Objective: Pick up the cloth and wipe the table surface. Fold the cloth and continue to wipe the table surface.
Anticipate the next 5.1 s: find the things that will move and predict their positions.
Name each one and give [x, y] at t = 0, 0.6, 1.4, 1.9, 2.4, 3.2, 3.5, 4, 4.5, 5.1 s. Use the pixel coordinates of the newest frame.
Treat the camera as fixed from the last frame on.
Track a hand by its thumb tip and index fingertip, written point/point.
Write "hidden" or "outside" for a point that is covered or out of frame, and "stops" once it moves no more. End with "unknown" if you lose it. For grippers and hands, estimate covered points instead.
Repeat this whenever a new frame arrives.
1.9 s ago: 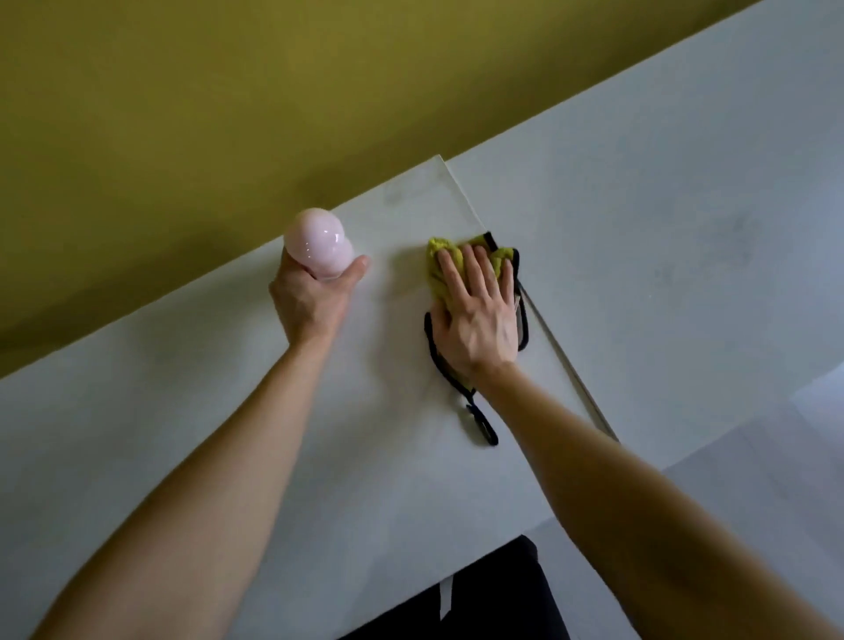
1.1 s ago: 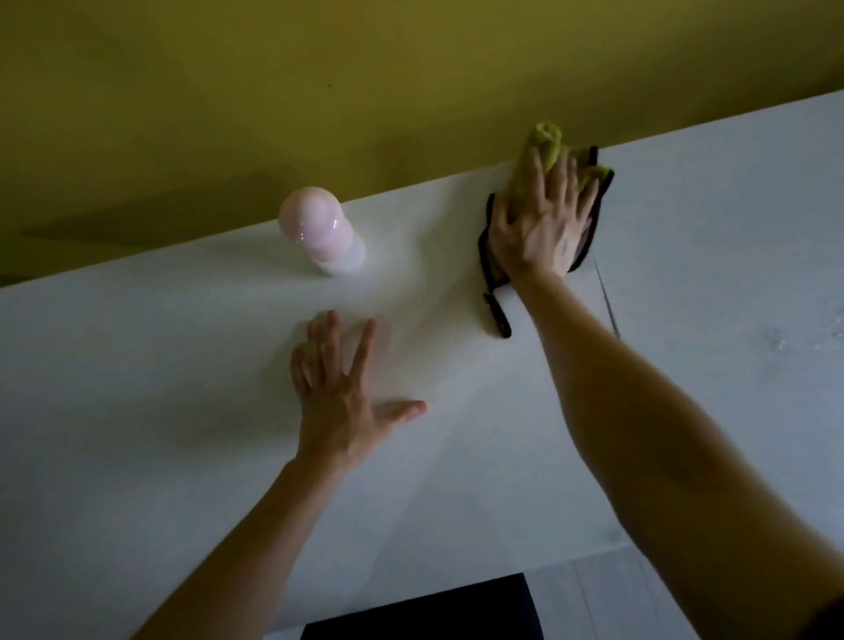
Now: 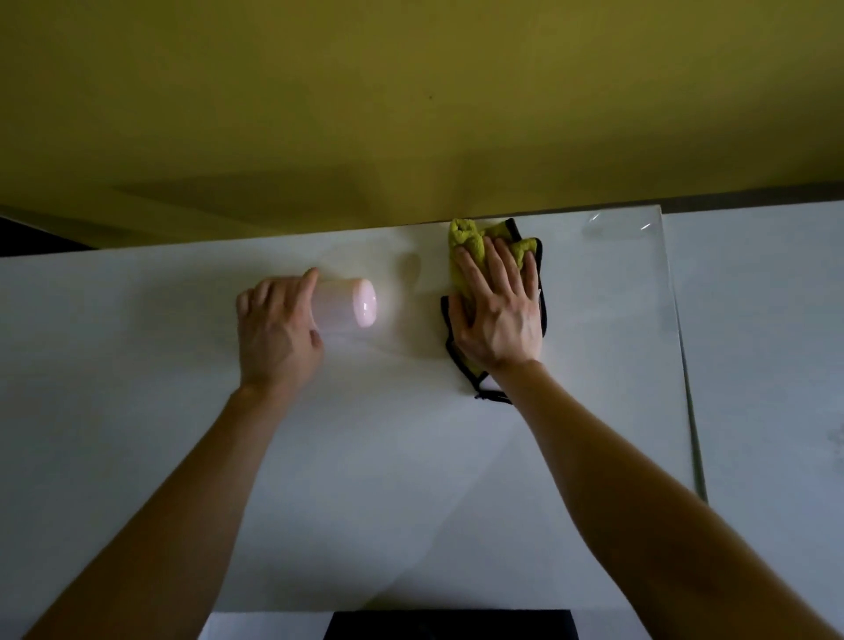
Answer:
yellow-green cloth with black trim: [493, 284] [518, 346] [530, 260] [538, 310] [522, 389] [541, 460] [654, 477] [693, 412] [525, 359] [468, 387]
pink and white bottle: [323, 303] [372, 244] stops
left hand: [305, 336]/[309, 271] [393, 270]/[360, 200] [466, 427]/[405, 328] [451, 449]/[405, 328] [404, 426]/[401, 372] [605, 525]/[569, 501] [699, 577]/[680, 552] [655, 441]/[675, 428] [514, 390]/[478, 360] [425, 412]/[432, 343]
right hand: [457, 290]/[470, 242] [484, 350]/[501, 305] [497, 267]/[527, 218] [503, 313]/[533, 270] [480, 408]/[512, 357] [689, 481]/[675, 459] [771, 473]/[750, 449] outside/[819, 442] [670, 367]/[673, 333] [531, 420]/[494, 374]

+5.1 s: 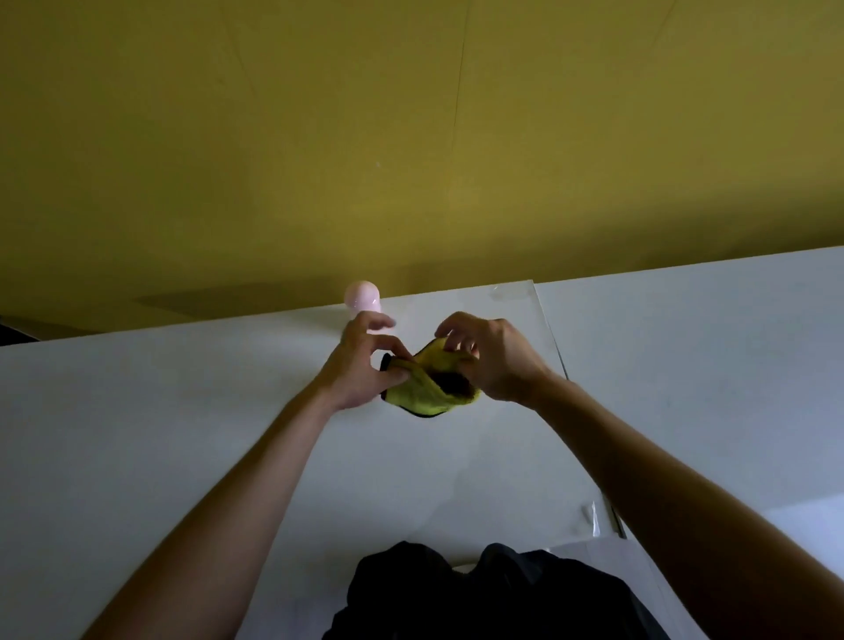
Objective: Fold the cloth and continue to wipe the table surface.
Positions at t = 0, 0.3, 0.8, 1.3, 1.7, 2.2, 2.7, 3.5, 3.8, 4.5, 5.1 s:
yellow-green cloth with black trim: [429, 380] [456, 392] [473, 392] [479, 379] [479, 419] [479, 419] [479, 419] [465, 425] [518, 456] [532, 382] [532, 379]
white wheeled table: [264, 449] [264, 449] [264, 449] [264, 449] [264, 449] [323, 426] [315, 426] [317, 450] stops
left hand: [404, 377]/[405, 337] [442, 389]/[447, 384] [473, 370]/[482, 363] [459, 392]/[467, 376] [459, 516]/[453, 468] [446, 499]/[431, 426] [438, 497]/[428, 433] [404, 458]/[401, 424] [468, 391]/[464, 362] [468, 395]/[471, 363] [471, 396]/[472, 359]
right hand: [459, 362]/[438, 337] [503, 353]/[471, 343] [524, 400]/[519, 389] [534, 387]/[531, 374] [554, 507]/[550, 492] [513, 499]/[557, 481] [508, 500]/[557, 486] [420, 450]/[446, 406] [486, 467]/[536, 442] [522, 379]/[554, 365] [524, 376]/[553, 362]

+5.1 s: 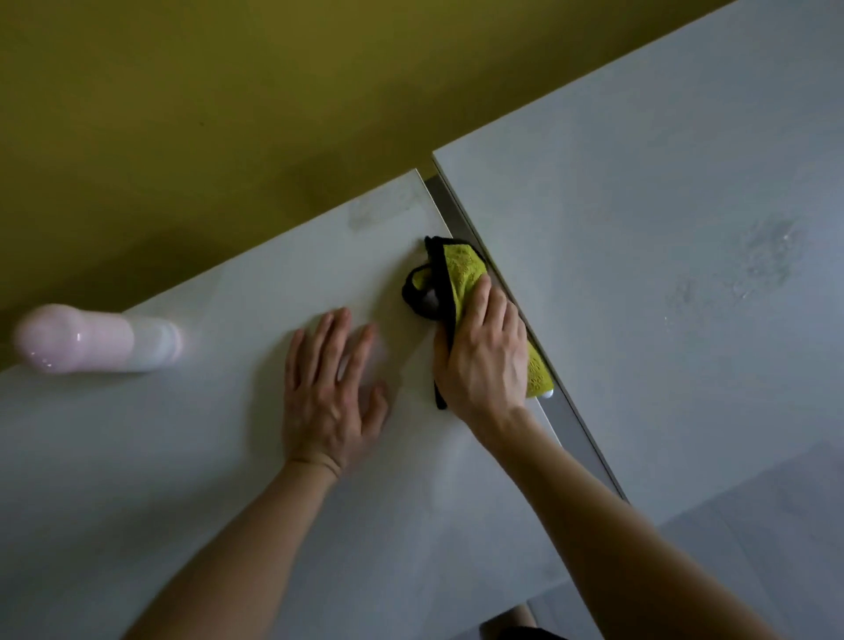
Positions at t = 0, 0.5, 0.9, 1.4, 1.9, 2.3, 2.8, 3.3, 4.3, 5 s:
yellow-green cloth with black trim: [471, 310] [507, 384] [472, 315] [464, 295] [518, 372] [583, 501] [558, 532] [515, 549] [468, 571] [394, 611]
left hand: [375, 377]/[361, 319] [376, 375]/[360, 320] [378, 377]/[359, 322] [381, 371]/[363, 321] [392, 382]/[385, 347] [400, 451]/[393, 398] [398, 559]/[414, 496] stops
right hand: [451, 320]/[493, 279] [488, 399]/[532, 357] [463, 336]/[501, 299] [451, 302]/[491, 273] [488, 368]/[530, 348] [546, 567]/[615, 539] [507, 574]/[580, 568] [483, 592]/[545, 592] [435, 611]/[500, 621] outside/[416, 637]

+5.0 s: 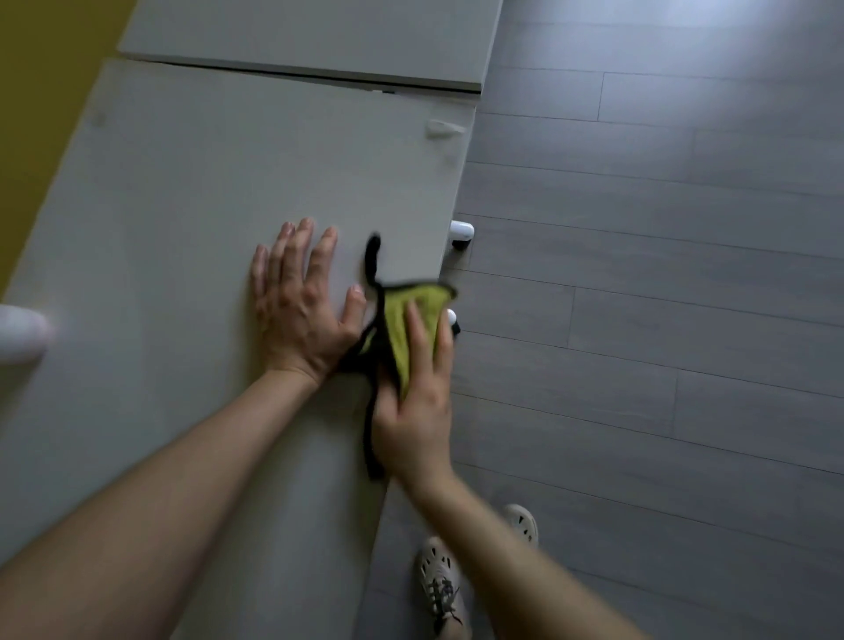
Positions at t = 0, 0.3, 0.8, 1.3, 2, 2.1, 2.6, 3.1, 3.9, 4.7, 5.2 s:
yellow-green cloth with black trim: [409, 337] [429, 209] [389, 337] [326, 597] [340, 553] [363, 455] outside outside outside outside outside
left hand: [354, 283]/[324, 227] [343, 274]/[323, 228] [282, 474]/[280, 423] [261, 623]/[252, 549] [264, 619]/[251, 549] [265, 619]/[251, 549] [262, 615]/[253, 548] outside outside outside outside
right hand: [384, 360]/[408, 295] [416, 231]/[446, 172] [369, 365]/[399, 301] [304, 620]/[356, 550] [321, 585]/[371, 510] [349, 486]/[397, 424] outside outside outside outside outside

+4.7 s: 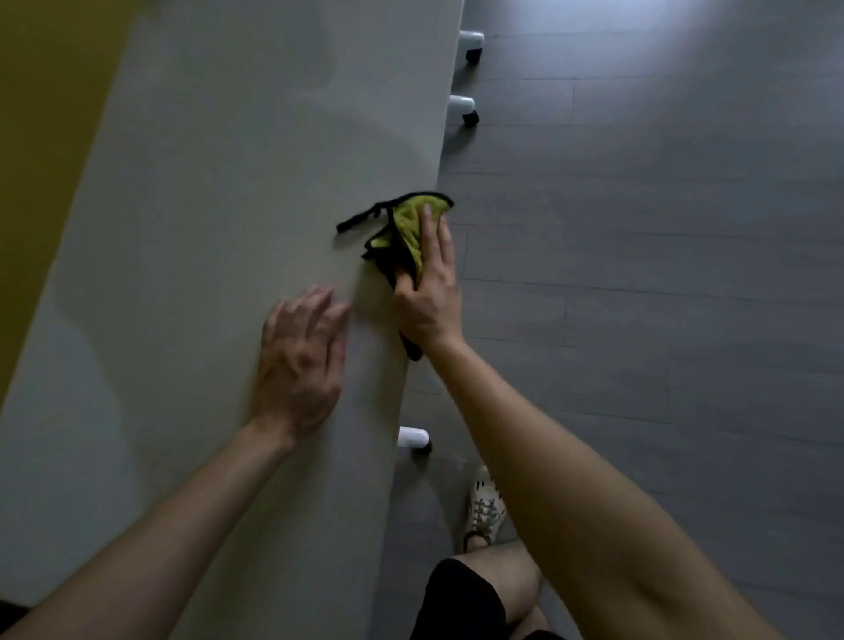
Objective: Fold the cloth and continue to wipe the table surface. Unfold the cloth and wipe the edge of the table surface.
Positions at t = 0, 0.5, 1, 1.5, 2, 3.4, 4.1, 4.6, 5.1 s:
yellow-green cloth with black trim: [409, 240] [392, 351] [385, 418] [388, 404] [385, 408] outside outside outside outside
left hand: [337, 331]/[340, 302] [338, 384]/[333, 332] [340, 386]/[333, 333] [342, 385]/[335, 331] [300, 484]/[313, 443] [301, 546]/[317, 493] outside outside outside
right hand: [400, 270]/[427, 204] [388, 396]/[410, 314] [386, 470]/[401, 386] [382, 457]/[403, 376] [384, 451]/[408, 380] outside [188, 609]/[148, 517] outside outside

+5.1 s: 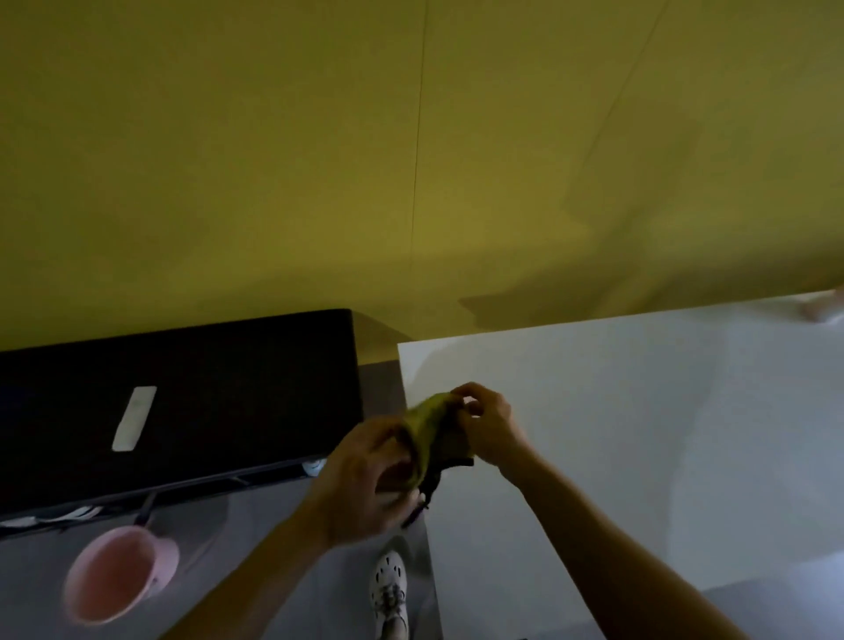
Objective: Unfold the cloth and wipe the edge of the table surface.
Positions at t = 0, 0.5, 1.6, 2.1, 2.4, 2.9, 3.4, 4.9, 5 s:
yellow-green cloth with black trim: [433, 435] [402, 438] [400, 382] [399, 363] [413, 443] [418, 487] [416, 486] [412, 420] [412, 426]
left hand: [415, 483]/[414, 467] [411, 437]/[390, 413] [412, 389]/[391, 362] [406, 366]/[385, 342] [423, 446]/[401, 417] [428, 497]/[405, 466] [426, 499]/[403, 472] [423, 428]/[402, 394] [423, 435]/[401, 403]
right hand: [458, 408]/[446, 400] [446, 398]/[437, 386] [450, 416]/[450, 385] [451, 414]/[450, 386] [451, 410]/[449, 384] [451, 409]/[453, 385] [472, 491]/[481, 450] [477, 492]/[481, 459] [473, 468]/[475, 451]

